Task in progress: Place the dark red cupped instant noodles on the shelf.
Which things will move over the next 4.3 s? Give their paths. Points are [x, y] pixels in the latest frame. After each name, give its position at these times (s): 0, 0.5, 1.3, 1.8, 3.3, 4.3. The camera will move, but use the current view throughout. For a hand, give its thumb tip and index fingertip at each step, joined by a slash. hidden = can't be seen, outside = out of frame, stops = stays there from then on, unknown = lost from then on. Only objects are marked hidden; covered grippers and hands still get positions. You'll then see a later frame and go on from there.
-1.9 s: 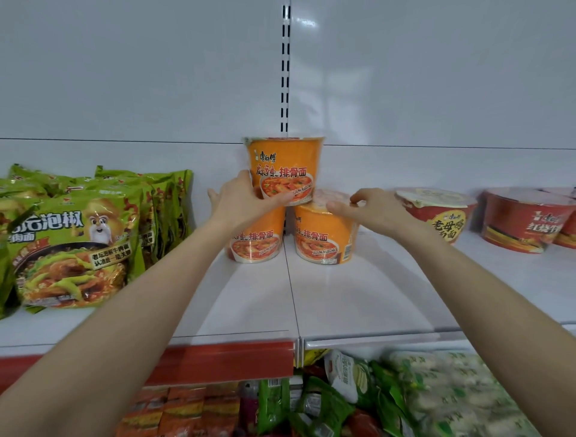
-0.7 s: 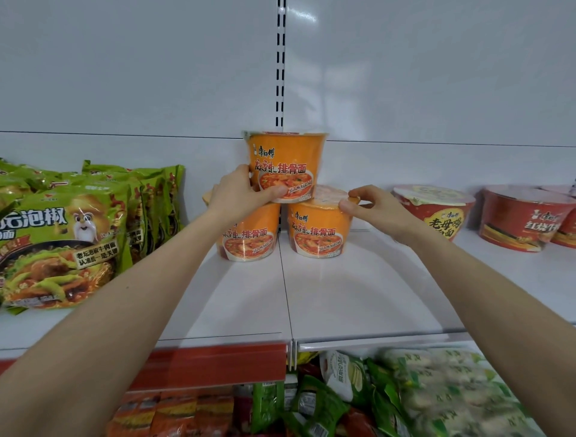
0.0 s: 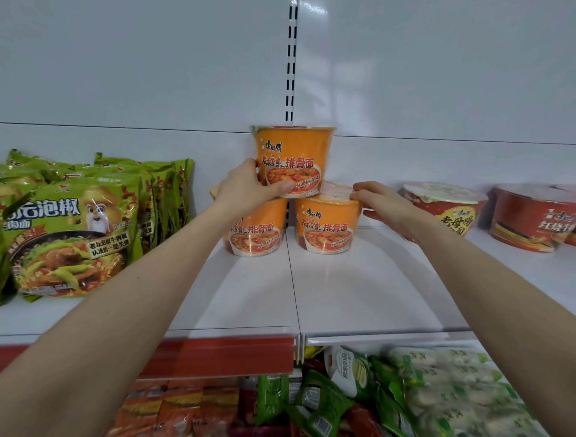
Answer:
green instant noodle packet: [70, 237] [70, 237] [70, 237] [70, 237] [57, 243] [85, 234]
left hand: [299, 180]/[265, 165] [271, 212]/[235, 189] [259, 212]/[237, 189] [245, 220]/[218, 221] outside [54, 277]/[62, 214]
right hand: [350, 194]/[350, 187] [320, 129]/[334, 106] [311, 137]/[318, 122] [295, 101]/[293, 99] [40, 246]/[102, 159] [122, 157]/[131, 187]

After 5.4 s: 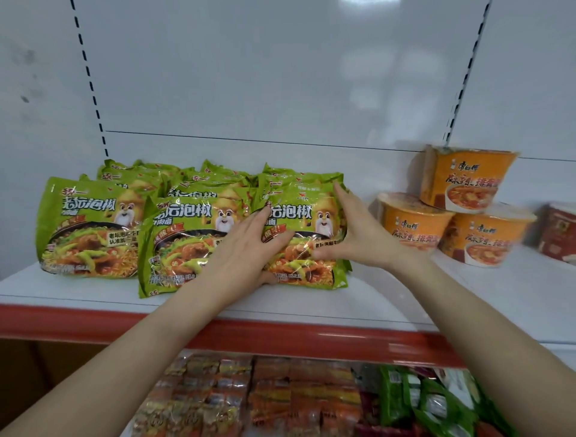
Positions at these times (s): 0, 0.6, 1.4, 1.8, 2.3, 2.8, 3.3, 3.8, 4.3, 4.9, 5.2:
green instant noodle packet: [189, 241] [189, 241] [204, 235] [199, 234] [193, 232] [197, 228] [197, 228] [198, 229] [193, 228] [192, 230] [196, 230]
green instant noodle packet: [94, 228] [94, 228] [94, 228] [93, 226] [107, 226] [109, 226] [113, 224] [122, 225] [97, 225] stops
left hand: [264, 296]/[278, 240] [265, 291]/[277, 234] [209, 283]/[195, 249] [148, 242]/[124, 205] [106, 227]/[73, 198] [106, 202]/[99, 186] [107, 201]/[103, 187] [104, 203]/[97, 189] [121, 212]/[102, 186] [205, 273]/[192, 253] [231, 270]/[247, 243]
right hand: [307, 258]/[331, 181] [311, 262]/[334, 184] [197, 262]/[196, 202] [194, 259]/[186, 210] [165, 249]/[166, 210] [119, 264]/[106, 220] [122, 262]/[110, 217] [200, 295]/[188, 245] [184, 271]/[175, 222] [283, 263]/[296, 212] [272, 261]/[289, 209]

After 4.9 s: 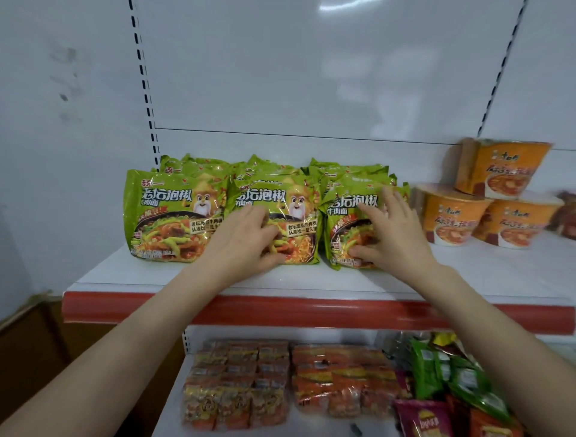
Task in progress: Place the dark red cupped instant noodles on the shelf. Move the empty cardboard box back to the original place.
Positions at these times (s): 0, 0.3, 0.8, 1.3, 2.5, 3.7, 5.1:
green instant noodle packet: [362, 225] [356, 223] [357, 224] [355, 226] [339, 215] stops
green instant noodle packet: [273, 220] [271, 220] [269, 221] [266, 223] [255, 221] stops
left hand: [282, 259]/[264, 242] [300, 257]/[313, 232] [303, 254]/[326, 236] [303, 260]/[321, 239] [374, 369]/[350, 361] outside outside
right hand: [349, 249]/[358, 202] [338, 247]/[350, 199] [358, 217]/[370, 197] [355, 249]/[384, 185] [372, 273]/[365, 246] outside outside

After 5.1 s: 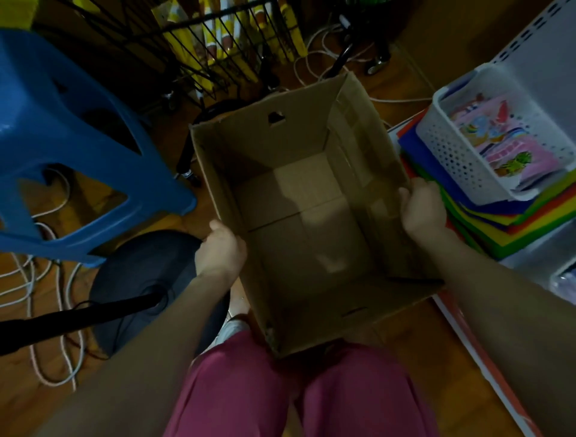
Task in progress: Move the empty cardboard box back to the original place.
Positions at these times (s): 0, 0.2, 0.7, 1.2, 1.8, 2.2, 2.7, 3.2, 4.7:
empty brown cardboard box: [308, 214] [321, 201] hidden hidden hidden hidden hidden hidden hidden
left hand: [234, 234]/[222, 231] [219, 221]/[204, 217] unknown
right hand: [405, 184]/[409, 187] [451, 167]/[454, 175] unknown

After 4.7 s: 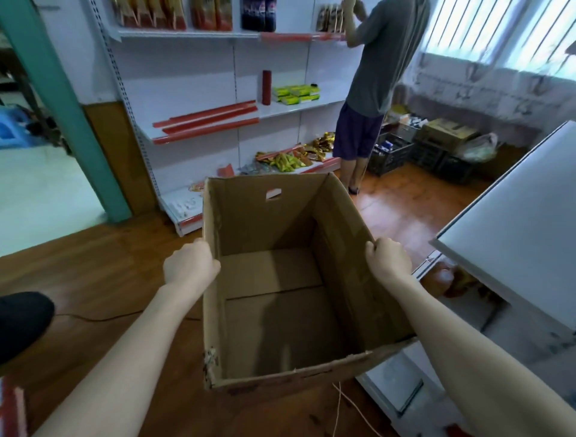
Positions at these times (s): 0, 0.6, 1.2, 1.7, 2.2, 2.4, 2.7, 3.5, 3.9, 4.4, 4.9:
empty brown cardboard box: [293, 279] [305, 200] [340, 167] [365, 140] [391, 128] [406, 127] [428, 119] [472, 112] [489, 102] [485, 92] [483, 86]
left hand: [213, 254]/[203, 252] [252, 168]/[248, 166] [308, 137]/[305, 136] [339, 117]/[337, 117] [373, 108]/[372, 107] [390, 108]/[388, 107] [410, 102]/[407, 101] [456, 97]/[452, 96] [468, 91]/[465, 90] [467, 82]/[464, 82] [466, 77]/[463, 77]
right hand: [372, 239]/[376, 252] [372, 184]/[373, 198] [398, 166]/[400, 178] [414, 138]/[414, 148] [434, 130]/[432, 139] [450, 128]/[449, 138] [472, 118]/[471, 127] [512, 110]/[512, 117] [525, 97]/[524, 104] [516, 89]/[515, 94] [509, 82]/[509, 87]

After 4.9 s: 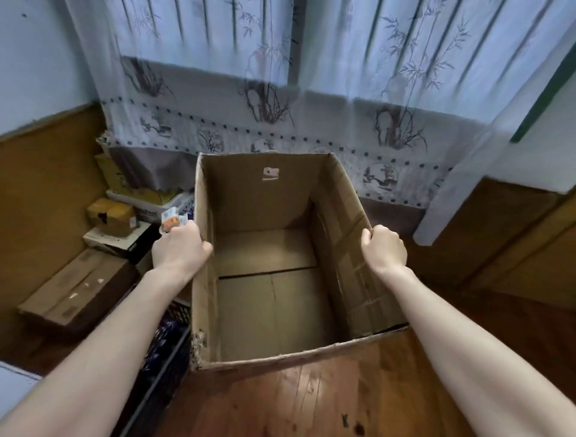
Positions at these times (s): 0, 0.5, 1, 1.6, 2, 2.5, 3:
empty brown cardboard box: [284, 262] [261, 190] [264, 169] [262, 172] [261, 176] [259, 177] [267, 179]
left hand: [205, 237]/[191, 230] [201, 173]/[192, 171] [217, 157]/[210, 157] [220, 165]/[212, 164] [223, 170]/[216, 170] [224, 175]/[216, 177] [235, 187]/[227, 192]
right hand: [368, 226]/[371, 239] [322, 166]/[326, 176] [312, 150]/[316, 160] [301, 156]/[306, 164] [300, 163]/[305, 170] [297, 158]/[300, 164] [294, 157]/[296, 156]

